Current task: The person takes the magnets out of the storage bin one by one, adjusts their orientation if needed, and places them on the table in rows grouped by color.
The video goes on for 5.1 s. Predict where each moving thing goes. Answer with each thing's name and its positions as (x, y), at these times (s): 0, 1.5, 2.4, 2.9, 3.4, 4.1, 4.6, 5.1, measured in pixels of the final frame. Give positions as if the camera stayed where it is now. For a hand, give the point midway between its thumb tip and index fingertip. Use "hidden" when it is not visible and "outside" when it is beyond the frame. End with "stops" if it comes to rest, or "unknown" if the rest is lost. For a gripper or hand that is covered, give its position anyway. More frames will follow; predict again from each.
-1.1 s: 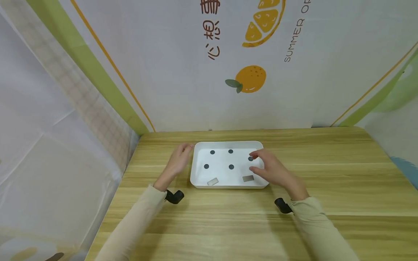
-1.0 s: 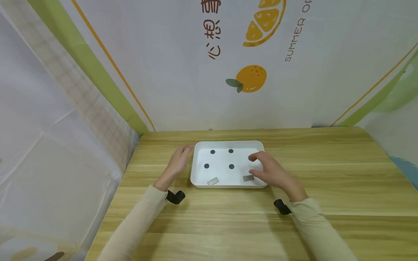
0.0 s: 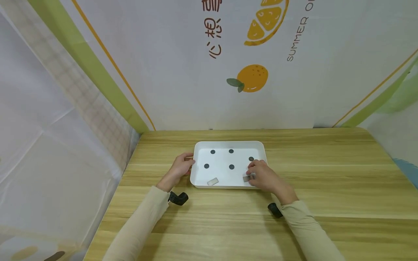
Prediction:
silver rectangular magnet: (248, 178) (248, 178) (249, 178) (249, 178) (249, 178) (247, 176) (246, 173) (251, 165)
right hand: (246, 180) (247, 181) (247, 181) (247, 181) (247, 181) (243, 180) (242, 175) (246, 167)

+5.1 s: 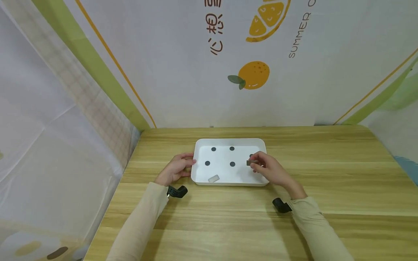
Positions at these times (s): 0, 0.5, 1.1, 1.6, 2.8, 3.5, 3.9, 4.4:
silver rectangular magnet: (252, 162) (258, 157) (272, 152) (278, 151) stops
right hand: (247, 164) (254, 159) (267, 152) (273, 151) stops

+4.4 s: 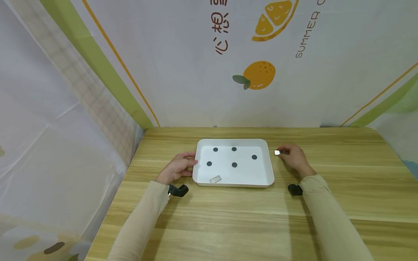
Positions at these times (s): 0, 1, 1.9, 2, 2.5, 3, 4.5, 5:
right hand: (276, 152) (276, 152) (279, 151) (279, 150) (278, 146) (254, 143) (212, 178) (211, 180)

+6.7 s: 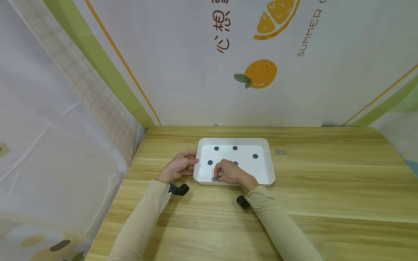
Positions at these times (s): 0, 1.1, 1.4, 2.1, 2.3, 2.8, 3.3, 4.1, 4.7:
silver rectangular magnet: (217, 177) (217, 176) (217, 175) (218, 170) (218, 169) (220, 165) (222, 162) (228, 159) (234, 156)
right hand: (215, 180) (214, 181) (214, 179) (213, 172) (213, 171) (214, 167) (216, 164) (222, 162) (228, 158)

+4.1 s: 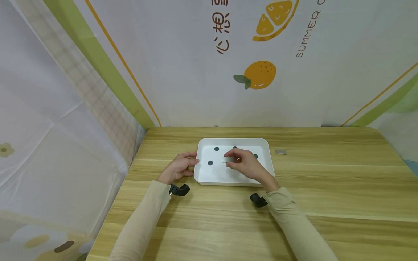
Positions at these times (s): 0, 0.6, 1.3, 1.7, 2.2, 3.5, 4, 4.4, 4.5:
silver rectangular magnet: (228, 159) (234, 156) (247, 149) (257, 145) (270, 141) (295, 144) (302, 146) (304, 149) (305, 150)
right hand: (222, 162) (228, 159) (241, 151) (251, 146) (264, 142) (289, 145) (296, 146) (299, 150) (300, 151)

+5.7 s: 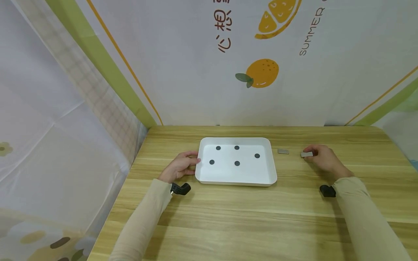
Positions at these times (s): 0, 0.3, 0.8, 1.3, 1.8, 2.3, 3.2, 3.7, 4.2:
right hand: (301, 155) (301, 154) (303, 154) (304, 154) (303, 154) (304, 154) (303, 151) (294, 145) (276, 142)

